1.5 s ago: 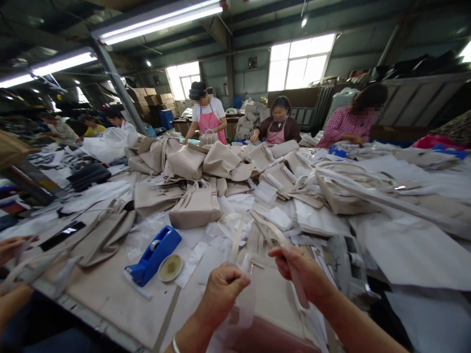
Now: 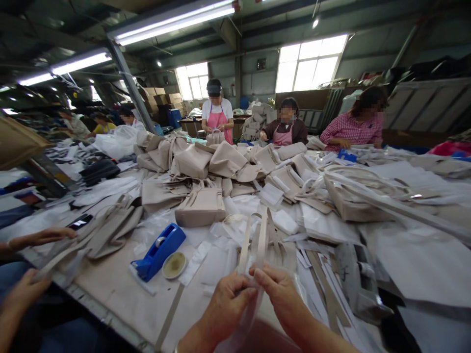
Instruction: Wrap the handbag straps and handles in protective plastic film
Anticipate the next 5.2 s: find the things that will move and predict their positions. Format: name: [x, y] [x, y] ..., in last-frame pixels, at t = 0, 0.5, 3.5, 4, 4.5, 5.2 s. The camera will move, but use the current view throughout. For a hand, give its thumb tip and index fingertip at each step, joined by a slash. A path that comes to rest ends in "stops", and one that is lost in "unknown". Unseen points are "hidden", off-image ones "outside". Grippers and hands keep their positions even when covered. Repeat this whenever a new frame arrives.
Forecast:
beige handbag with long straps: [266, 309] [266, 310] hidden hidden [266, 260] [274, 286]
translucent plastic film sleeve: [247, 316] [248, 311] hidden hidden [261, 262] [253, 289]
right hand: [259, 267]/[253, 273] [264, 243]/[259, 247] unknown

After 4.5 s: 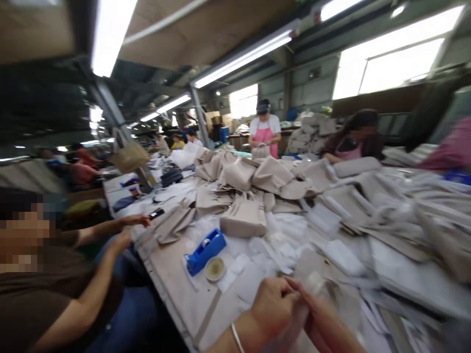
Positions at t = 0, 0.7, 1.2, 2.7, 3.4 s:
beige handbag with long straps: [316, 294] [325, 333] [324, 326] [328, 326] [329, 328]
translucent plastic film sleeve: [309, 294] [298, 324] [295, 318] [312, 320] [313, 320]
left hand: [302, 300]/[304, 312] [315, 283]/[314, 292] [313, 286]/[311, 293] [312, 287]/[315, 290] [320, 285]/[321, 289]
right hand: [301, 281]/[292, 277] [315, 276]/[312, 278] unknown

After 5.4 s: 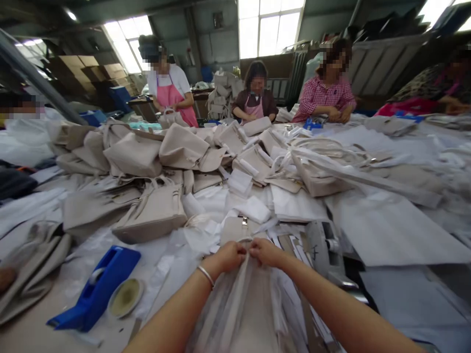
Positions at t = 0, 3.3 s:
beige handbag with long straps: [249, 294] [249, 271]
translucent plastic film sleeve: [235, 299] [243, 282]
right hand: [254, 253]/[250, 256] [252, 268]/[246, 259]

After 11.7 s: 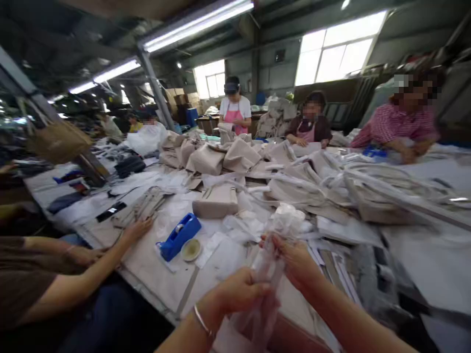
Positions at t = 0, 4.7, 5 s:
beige handbag with long straps: [276, 304] outside outside
left hand: [272, 287]/[275, 299] [281, 239]/[283, 236] [255, 200]/[256, 182]

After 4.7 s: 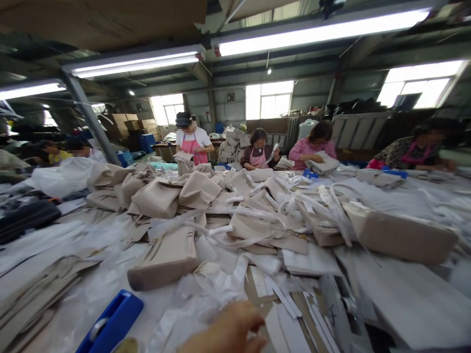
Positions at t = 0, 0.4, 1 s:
left hand: [251, 321]/[253, 313] [218, 251]/[219, 226] [213, 214]/[216, 203]

